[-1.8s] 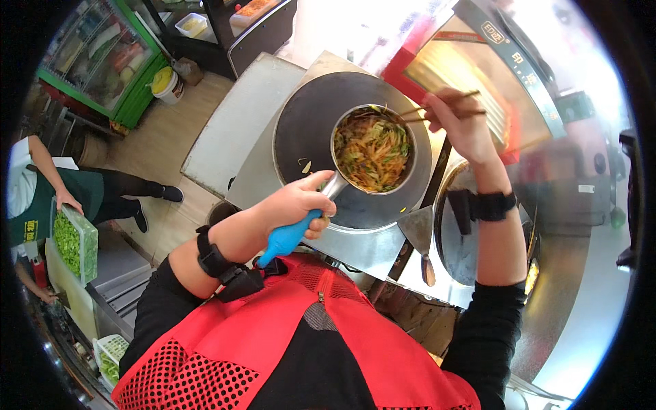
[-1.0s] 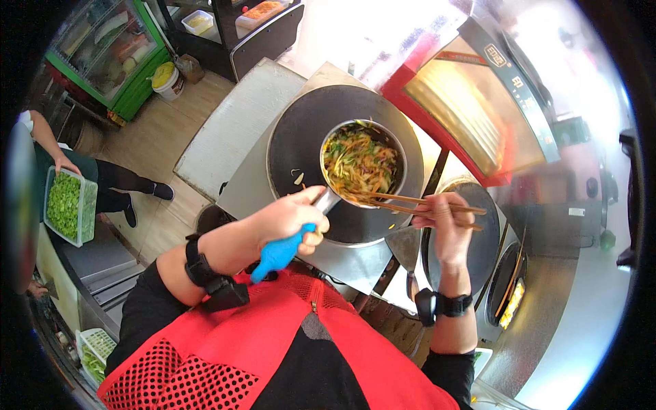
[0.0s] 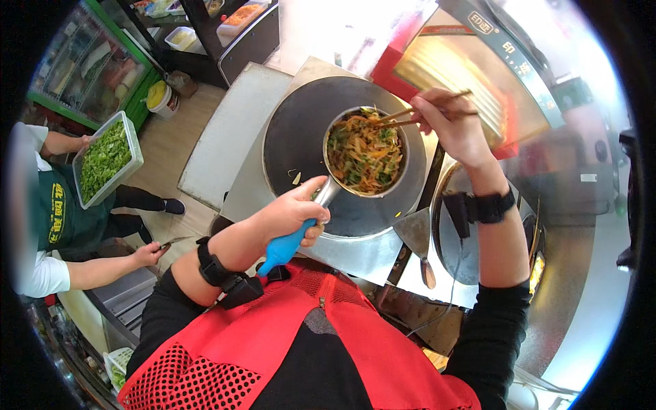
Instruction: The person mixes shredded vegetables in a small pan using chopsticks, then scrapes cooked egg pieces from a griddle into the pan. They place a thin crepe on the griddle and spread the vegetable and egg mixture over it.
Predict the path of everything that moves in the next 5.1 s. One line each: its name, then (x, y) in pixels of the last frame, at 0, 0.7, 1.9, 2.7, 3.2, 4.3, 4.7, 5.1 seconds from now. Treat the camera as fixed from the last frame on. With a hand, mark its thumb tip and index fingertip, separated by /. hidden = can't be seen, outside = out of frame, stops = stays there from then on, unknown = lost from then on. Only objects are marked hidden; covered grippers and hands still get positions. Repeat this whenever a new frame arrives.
small steel pan with blue handle: (366, 152) (366, 127) (358, 118) (374, 111) (377, 109) (384, 106) (368, 99) (373, 130)
pair of wooden chopsticks: (422, 113) (417, 171) (400, 157) (413, 163) (420, 164) (422, 124) (406, 134) (358, 75)
left hand: (328, 216)/(333, 182) (343, 186)/(351, 163) (326, 172)/(339, 150) (338, 163)/(352, 146) (340, 168)/(348, 155) (341, 157)/(348, 146) (333, 149)/(340, 139) (334, 176)/(338, 162)
right hand: (407, 110)/(404, 114) (432, 159)/(421, 163) (405, 164)/(396, 160) (405, 149)/(397, 143) (420, 157)/(408, 150) (414, 134)/(410, 130) (399, 128)/(396, 124) (354, 80)/(357, 83)

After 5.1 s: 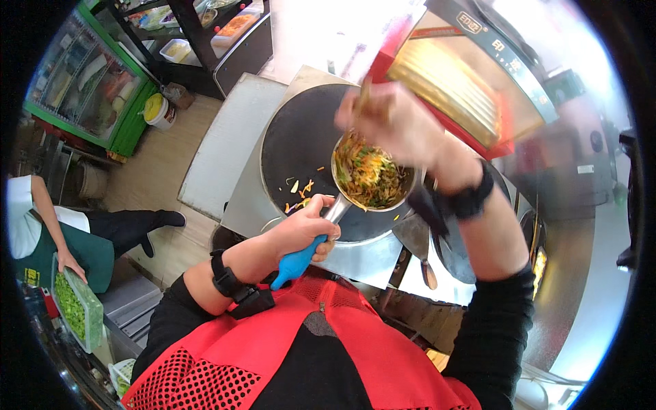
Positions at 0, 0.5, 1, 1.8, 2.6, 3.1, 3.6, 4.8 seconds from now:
small steel pan with blue handle: (375, 170) (361, 155) (364, 163) (354, 166) (366, 171) (373, 179) (361, 158) (204, 162)
pair of wooden chopsticks: (359, 113) (413, 191) (421, 206) (430, 181) (421, 192) (407, 196) (384, 185) (221, 189)
triangular metal spatula with wooden handle: (414, 238) (414, 238) (414, 238) (414, 238) (414, 238) (414, 238) (414, 238) (334, 246)
left hand: (336, 230)/(338, 207) (336, 229)/(333, 201) (339, 234)/(339, 208) (329, 242)/(325, 211) (337, 247)/(335, 216) (332, 245)/(336, 220) (319, 233)/(327, 207) (188, 206)/(194, 194)
right hand: (355, 121)/(357, 122) (427, 179)/(417, 184) (430, 186)/(421, 190) (437, 170)/(429, 176) (416, 187)/(409, 190) (401, 200)/(399, 199) (387, 218)/(385, 202) (353, 285)/(359, 277)

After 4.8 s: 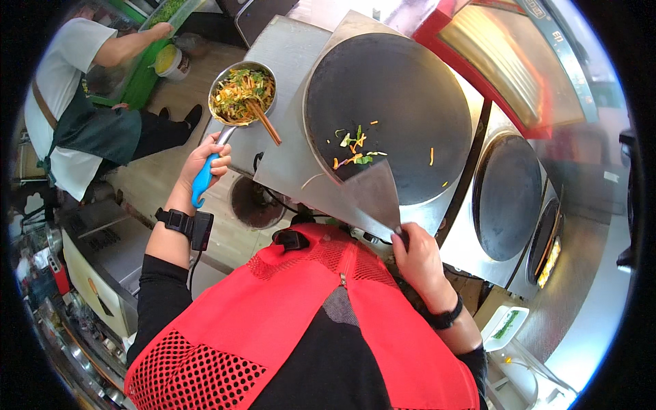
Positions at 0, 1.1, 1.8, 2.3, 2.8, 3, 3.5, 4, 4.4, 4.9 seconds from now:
small steel pan with blue handle: (243, 94) (263, 92) stops
triangular metal spatula with wooden handle: (375, 195) (428, 195) (545, 222) (550, 216) (558, 217) (532, 198) (433, 159) (377, 199) (347, 176) (438, 153)
triangular metal spatula with wooden handle: hidden (561, 225) (561, 225) (562, 216) (571, 212) (543, 193) (436, 137) (277, 212) (279, 210) (312, 181)
left hand: (219, 145)/(225, 133) (189, 97)/(183, 85) (406, 237)/(423, 216) (435, 255)/(452, 238) (460, 249)/(475, 232) (506, 238)/(498, 218) (446, 196)/(445, 187) (252, 249)/(259, 244) (257, 236)/(267, 234) (284, 215)/(293, 209)
right hand: (397, 235)/(403, 228) (448, 237)/(452, 233) (538, 247)/(539, 247) (545, 242)/(545, 241) (545, 241)/(546, 242) (519, 236)/(522, 234) (436, 224)/(444, 211) (420, 219)/(420, 204) (387, 170)/(388, 170) (479, 173)/(478, 159)

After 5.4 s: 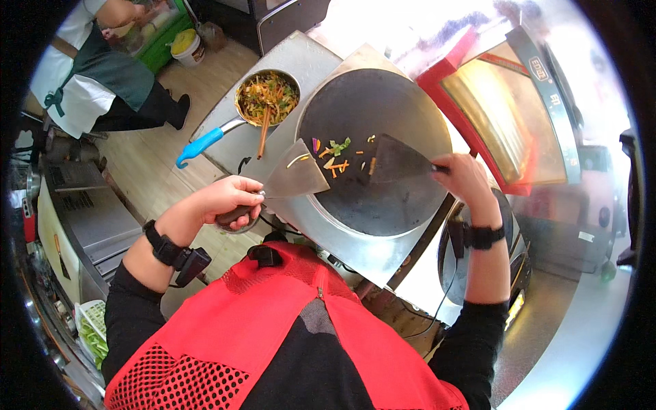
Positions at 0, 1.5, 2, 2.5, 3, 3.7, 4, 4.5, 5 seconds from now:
triangular metal spatula with wooden handle: (398, 161) (253, 75) (478, 273) (477, 344) (495, 335) (512, 300) (463, 225) (416, 155) (406, 155)
triangular metal spatula with wooden handle: (296, 174) (217, 86) (449, 182) (500, 306) (501, 320) (501, 282) (444, 218) (361, 197) (357, 200)
portion of cooked egg: (502, 329) (502, 329) (502, 329) (502, 329) (502, 326) (520, 288) (458, 209) (385, 156) (379, 158)
left hand: (262, 197)/(264, 201) (206, 105)/(203, 114) (412, 212)/(421, 199) (487, 305)/(493, 297) (490, 316)/(495, 310) (486, 296)/(495, 285) (407, 256)/(415, 232) (322, 221)/(327, 222) (328, 226)/(329, 230)
right hand: (436, 176)/(437, 169) (304, 105)/(310, 93) (452, 308)/(455, 299) (475, 342)/(475, 343) (484, 337)/(483, 338) (486, 318)/(495, 315) (441, 270)/(452, 256) (440, 192)/(443, 184) (429, 168)/(429, 164)

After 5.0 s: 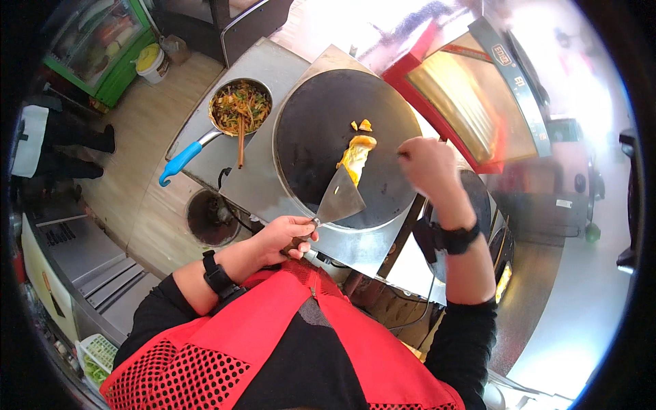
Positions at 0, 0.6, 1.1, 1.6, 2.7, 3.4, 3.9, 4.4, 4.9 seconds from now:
triangular metal spatula with wooden handle: (382, 149) (371, 150) (361, 160) (359, 169) (373, 140) (383, 132) (383, 149) (372, 160) (401, 148)
triangular metal spatula with wooden handle: (339, 198) (340, 204) (340, 204) (329, 212) (342, 147) (331, 132) (330, 136) (321, 176) (321, 162)
left hand: (314, 226)/(315, 230) (314, 231)/(314, 236) (311, 231)/(313, 236) (296, 239)/(299, 243) (324, 173)/(325, 154) (304, 179)/(303, 162) (299, 187)/(299, 168) (300, 211)/(300, 189) (294, 217)/(294, 196)
right hand: (405, 160)/(404, 156) (398, 164)/(398, 160) (398, 171)/(394, 169) (396, 177)/(396, 180) (404, 131)/(400, 132) (418, 133)/(409, 129) (420, 152)/(413, 149) (409, 168)/(406, 170) (431, 161)/(429, 157)

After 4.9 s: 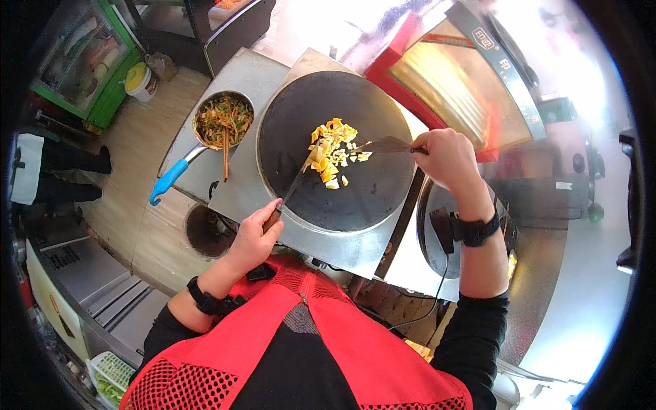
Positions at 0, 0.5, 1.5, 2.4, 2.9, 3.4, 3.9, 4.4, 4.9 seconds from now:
triangular metal spatula with wooden handle: (384, 146) (367, 144) (359, 158) (337, 104) (375, 125) (363, 137) (348, 124) (252, 87) (216, 99)
triangular metal spatula with wooden handle: (304, 167) (309, 161) (286, 151) (285, 197) (283, 191) (311, 175) (307, 155) (218, 128) (216, 121)
portion of cooked egg: (334, 150) (336, 149) (331, 145) (330, 148) (331, 159) (332, 156) (322, 139) (230, 109) (233, 116)
left hand: (282, 225)/(281, 203) (282, 221)/(281, 200) (267, 213)/(267, 190) (262, 236)/(261, 236) (258, 226)/(257, 226) (292, 200)/(289, 202) (293, 179)/(289, 180) (206, 146)/(205, 150) (206, 136)/(204, 141)
right hand: (417, 155)/(414, 151) (403, 145)/(402, 146) (397, 176)/(396, 173) (363, 80)/(357, 83) (412, 111)/(405, 109) (399, 117)/(391, 117) (386, 105)/(372, 106) (285, 57)/(273, 64) (236, 78)/(237, 79)

